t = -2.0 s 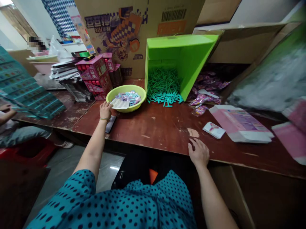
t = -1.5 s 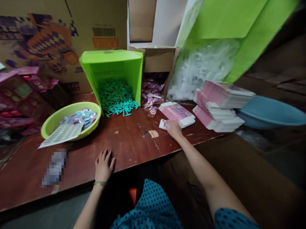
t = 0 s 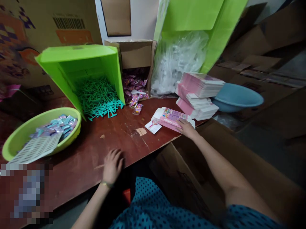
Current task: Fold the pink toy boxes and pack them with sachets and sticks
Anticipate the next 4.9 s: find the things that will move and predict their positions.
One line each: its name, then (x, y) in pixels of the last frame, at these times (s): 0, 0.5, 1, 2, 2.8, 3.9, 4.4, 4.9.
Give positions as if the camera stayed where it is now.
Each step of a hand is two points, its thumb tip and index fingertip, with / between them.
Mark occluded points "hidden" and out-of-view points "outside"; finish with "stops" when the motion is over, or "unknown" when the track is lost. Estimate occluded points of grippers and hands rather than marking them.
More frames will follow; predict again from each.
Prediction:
stack of flat pink boxes: (172, 120) (178, 122) (175, 135) (146, 176) (138, 169) (159, 133) (161, 120) (161, 119)
stack of small white cards: (153, 127) (139, 127) (141, 121) (129, 120) stops
left hand: (122, 157)/(123, 151) (137, 137)/(141, 131) (142, 124)/(141, 117) (131, 196)/(124, 188) unknown
right hand: (176, 126)/(175, 119) (192, 127)/(186, 122) (182, 124)/(186, 119) unknown

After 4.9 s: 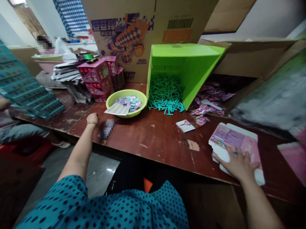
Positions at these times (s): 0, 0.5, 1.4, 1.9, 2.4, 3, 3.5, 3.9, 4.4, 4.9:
yellow-green plastic basin: (126, 103) (126, 103) (126, 103) (127, 101) (134, 117) (137, 121) (150, 110) (152, 113) (151, 118) (142, 123)
white sticker sheets: (118, 109) (118, 109) (112, 88) (76, 112) (58, 125) (82, 129) (91, 129) (98, 116) (89, 118) (78, 119)
pile of silvery sachets: (130, 103) (130, 103) (130, 103) (126, 103) (135, 121) (137, 123) (153, 116) (167, 110) (168, 113) (167, 115)
left hand: (99, 119)/(99, 116) (104, 118)/(100, 111) (97, 84)/(100, 88) (65, 113)/(63, 118) (58, 126)/(56, 130) (84, 124)/(84, 122) (93, 124)/(94, 121) (93, 122)/(94, 119) unknown
right hand: (215, 153)/(227, 146) (216, 153)/(227, 145) (218, 152)/(228, 145) (134, 120)/(132, 109) (139, 136)/(136, 137) (135, 138)/(134, 131) (160, 119)/(159, 117) (165, 126)/(164, 125) (162, 136)/(166, 138) (155, 144)/(153, 145)

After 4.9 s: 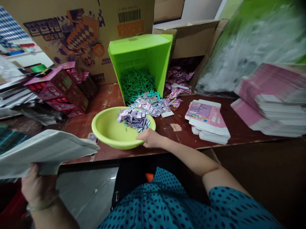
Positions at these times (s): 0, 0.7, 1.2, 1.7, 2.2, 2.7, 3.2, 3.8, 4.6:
pink toy box: hidden hidden hidden hidden hidden (209, 115) (149, 137) (139, 162) (137, 178)
yellow-green plastic basin: (123, 127) (103, 117) (101, 110) stops
white sticker sheets: (45, 151) (43, 137) (90, 95) (106, 112) stops
left hand: (41, 160)/(34, 148) (41, 148)/(32, 143) (74, 95)/(75, 95) (100, 122)/(103, 114) (127, 125)/(126, 118) (156, 145)/(158, 142) (143, 144)/(143, 136) (134, 151)/(123, 139) (128, 161)/(129, 153)
right hand: (142, 143)/(141, 145) (111, 130)/(109, 131) (135, 134)/(134, 131) (134, 134)/(133, 130) (192, 121)/(194, 114) (190, 121)/(195, 120) (167, 153)/(161, 150) (145, 152)/(144, 145) (132, 152)/(129, 149)

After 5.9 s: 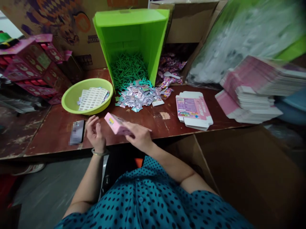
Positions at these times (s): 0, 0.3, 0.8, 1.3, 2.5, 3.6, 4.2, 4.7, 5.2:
pink toy box: (120, 126) (129, 124) (118, 122) (124, 119) (110, 125) (113, 127) stops
stack of small white cards: (158, 102) (158, 102) (160, 110) (159, 109) (159, 109) (142, 130) (148, 125) (157, 125) (150, 125)
thin rubber band: hidden hidden hidden hidden hidden hidden (150, 134) (163, 126) hidden
right hand: (125, 138)/(122, 126) (141, 109)/(143, 105) (157, 115)/(164, 108) (136, 121)/(136, 114) (157, 98)/(156, 97) (144, 134)/(141, 128) (153, 137)/(152, 141) (163, 131)/(162, 131) (150, 125)/(150, 119)

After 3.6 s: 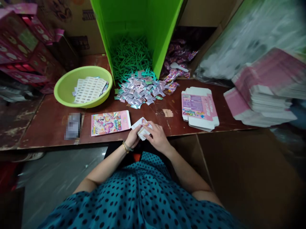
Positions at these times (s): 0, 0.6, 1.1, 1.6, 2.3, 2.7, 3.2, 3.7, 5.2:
pink toy box: (110, 123) (110, 123) (110, 123) (110, 123) (110, 123) (111, 122) (116, 123) (108, 123) (107, 107)
stack of small white cards: (142, 128) (149, 122) (159, 123) (151, 122) (154, 122) (153, 121) (155, 120) (165, 114) (165, 114)
thin rubber band: hidden (150, 134) (165, 125) hidden hidden hidden hidden hidden hidden
left hand: (142, 124)/(145, 122) (146, 116)/(146, 115) (158, 120)/(154, 110) (97, 88)/(100, 94) (63, 87)/(64, 88) (102, 115)/(100, 105) (130, 132)/(129, 123) (100, 126)/(104, 123) (99, 114)/(104, 111)
right hand: (144, 133)/(141, 126) (154, 138)/(152, 141) (164, 131)/(164, 131) (151, 123)/(151, 116) (152, 129)/(152, 120) (153, 128)/(151, 122) (154, 127)/(151, 124) (162, 117)/(161, 119) (113, 115)/(110, 111)

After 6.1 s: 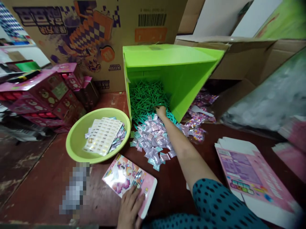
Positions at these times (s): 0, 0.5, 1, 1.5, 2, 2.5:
pink toy box: (130, 182) (128, 165) (133, 178) (137, 175) (138, 180) (123, 174)
teal plastic stick: hidden (182, 112) (156, 177) hidden hidden hidden
pink candy packet: hidden hidden hidden (201, 129) (201, 129) (219, 118)
left hand: (141, 211)/(144, 196) (118, 190)/(121, 190) (128, 209)/(132, 189) (140, 203)/(143, 186) (131, 211)/(136, 192) (145, 214)/(143, 192)
right hand: (155, 107)/(154, 107) (180, 111)/(177, 110) (158, 179)/(150, 176) (200, 124)/(196, 122) (191, 126)/(193, 126) (230, 116)/(228, 120)

